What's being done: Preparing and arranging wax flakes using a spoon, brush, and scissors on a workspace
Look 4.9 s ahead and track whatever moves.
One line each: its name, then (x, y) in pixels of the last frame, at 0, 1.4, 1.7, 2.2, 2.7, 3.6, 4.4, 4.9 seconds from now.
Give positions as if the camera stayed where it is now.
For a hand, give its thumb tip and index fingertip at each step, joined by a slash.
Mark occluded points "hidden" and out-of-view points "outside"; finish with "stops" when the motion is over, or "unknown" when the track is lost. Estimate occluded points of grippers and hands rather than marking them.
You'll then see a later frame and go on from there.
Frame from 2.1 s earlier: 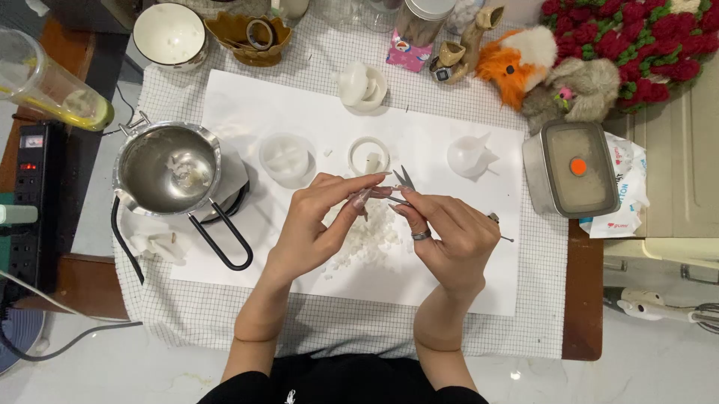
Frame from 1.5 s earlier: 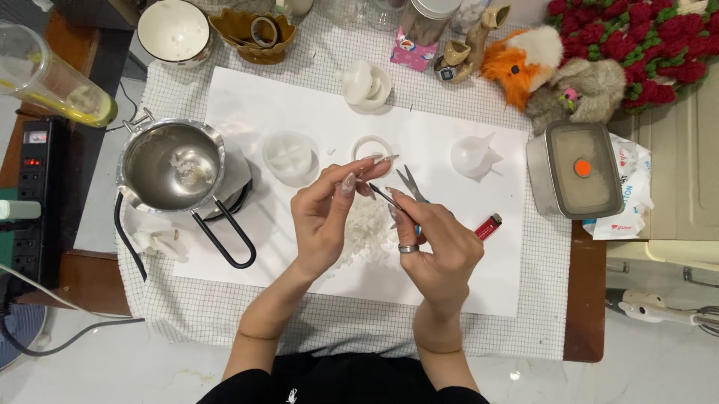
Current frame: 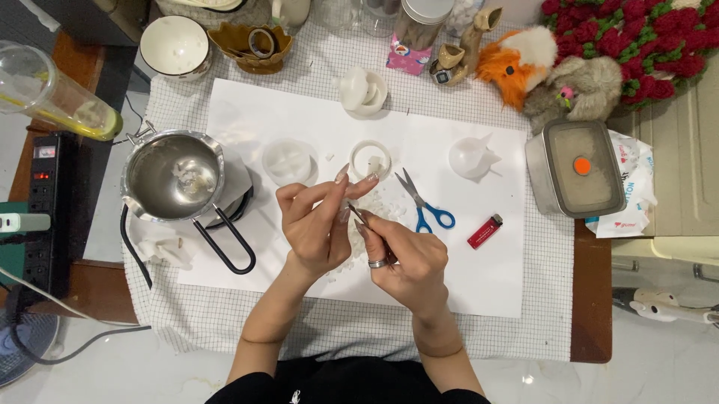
thin metal sculpting tool: (364, 220) (377, 211) (382, 205) (390, 210) (397, 212) (394, 216) (373, 236) (375, 244)
left hand: (345, 204)/(350, 177) (354, 189)/(361, 178) (356, 183)/(361, 172) (352, 180)/(357, 178) (362, 195)/(365, 191) (376, 208)/(378, 196) (362, 234)/(362, 223) (368, 243)/(362, 236)
right hand: (365, 224)/(363, 224) (377, 205)/(375, 206) (384, 199)/(385, 200) (397, 208)/(395, 208) (400, 211)/(402, 208) (396, 217)/(398, 210) (379, 235)/(377, 233) (382, 240)/(380, 240)

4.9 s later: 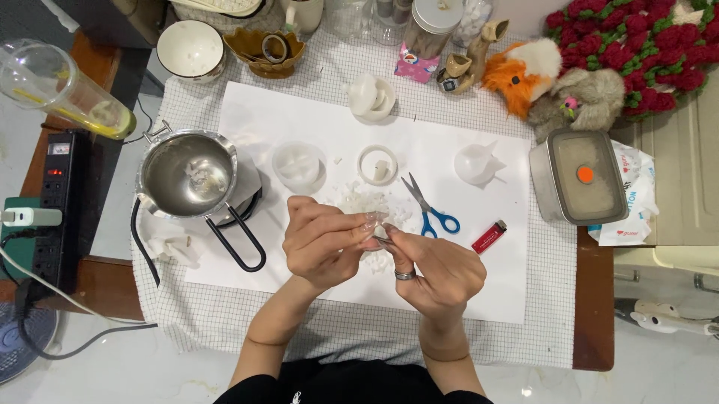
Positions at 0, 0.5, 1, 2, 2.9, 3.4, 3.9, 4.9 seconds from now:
thin metal sculpting tool: (385, 241) (388, 222) (378, 216) (378, 229) (387, 208) (381, 226) (379, 237) (379, 236)
left hand: (379, 240)/(374, 233) (358, 196)/(374, 213) (360, 198)/(374, 208) (374, 223)/(376, 217) (376, 204)/(382, 192) (373, 225)/(379, 212) (366, 241)/(373, 229) (374, 228)/(376, 229)
right hand: (393, 238)/(390, 238) (393, 220)/(394, 220) (384, 228)/(379, 223) (374, 223)/(367, 236) (392, 215)/(387, 216) (387, 232)/(380, 232) (387, 241)/(380, 242) (380, 232)/(376, 234)

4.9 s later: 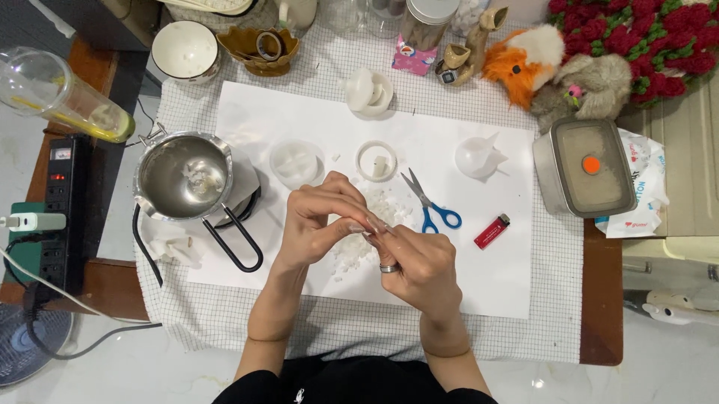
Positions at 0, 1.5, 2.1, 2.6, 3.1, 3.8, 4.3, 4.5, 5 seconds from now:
thin metal sculpting tool: (373, 236) (390, 232) (383, 241) (379, 238) (376, 235) (400, 224) (406, 215) (418, 223) (427, 216)
left hand: (366, 228)/(370, 229) (377, 244)/(395, 218) (366, 244)/(377, 239) (354, 250)/(369, 248) (368, 231)/(367, 228) (327, 189)/(334, 219) (359, 191)/(344, 219) (363, 188)/(357, 194) (358, 207)/(376, 167)
right hand: (374, 231)/(370, 233) (405, 234)/(389, 237) (382, 242)/(379, 267) (373, 245)/(364, 277) (371, 238)/(365, 232) (401, 229)/(396, 225) (407, 221)/(405, 219) (408, 217)/(410, 215) (424, 214)/(424, 210)

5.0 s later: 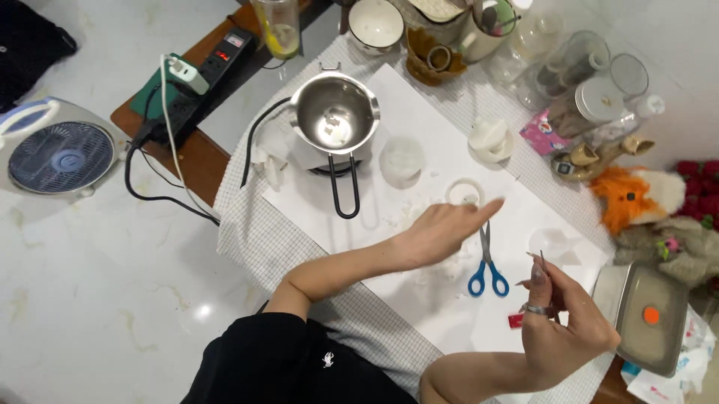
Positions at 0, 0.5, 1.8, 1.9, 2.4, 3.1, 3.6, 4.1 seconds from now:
thin metal sculpting tool: (544, 265) (562, 265) (557, 265) (561, 264) (560, 273) (544, 265) stops
clear plastic drink cup with straw: (277, 20) (275, 3) (364, 301) (386, 330) (409, 362) (410, 324) (422, 330) (406, 328)
left hand: (453, 226)/(493, 203) (289, 29)/outside (347, 355)/(336, 280) (369, 381)/(366, 351) outside (404, 381)/(421, 375) (414, 398)/(414, 400) (391, 376)/(398, 384)
right hand: (543, 261)/(543, 258) (559, 259)/(560, 262) (555, 261)/(553, 258) (558, 261)/(557, 259) (559, 267)/(558, 264) (541, 268)/(546, 263) (549, 267)/(550, 262) (549, 266)/(550, 262)

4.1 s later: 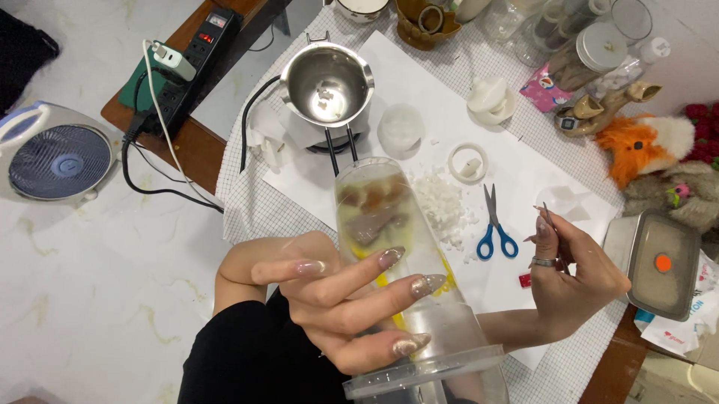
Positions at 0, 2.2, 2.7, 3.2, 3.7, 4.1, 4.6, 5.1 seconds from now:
thin metal sculpting tool: (548, 218) (554, 224) (549, 229) (562, 232) (600, 241) (602, 273) (582, 275) (509, 305)
clear plastic drink cup with straw: (404, 281) outside outside outside stops
left hand: (392, 326)/(399, 332) outside outside (206, 68)/(213, 75) (424, 259)/(426, 193) (444, 211)/(431, 209) (331, 220)/(331, 217) (305, 218)/(305, 212)
right hand: (549, 215)/(549, 212) (556, 218)/(556, 211) (560, 221)/(559, 217) (569, 220)/(570, 215) (624, 229)/(622, 206) (674, 255)/(676, 228) (589, 246)/(593, 242) (517, 268)/(524, 266)

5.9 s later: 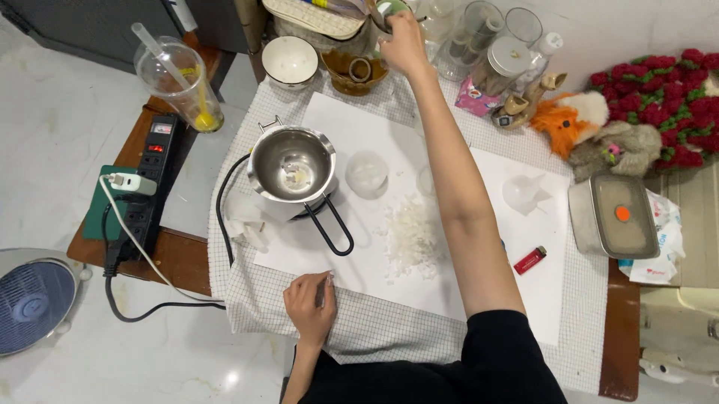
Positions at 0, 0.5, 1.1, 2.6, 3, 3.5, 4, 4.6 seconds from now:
metal spoon: hidden hidden (436, 317) (353, 270) (356, 256) (336, 255) stops
pink-handled brush: hidden hidden hidden hidden (460, 364) (494, 282) (419, 169) (465, 175)
left hand: (328, 279)/(329, 275) (339, 287)/(337, 294) (410, 309)/(406, 305) (342, 283)/(341, 283) (348, 275)/(350, 278) (330, 270)/(334, 273) stops

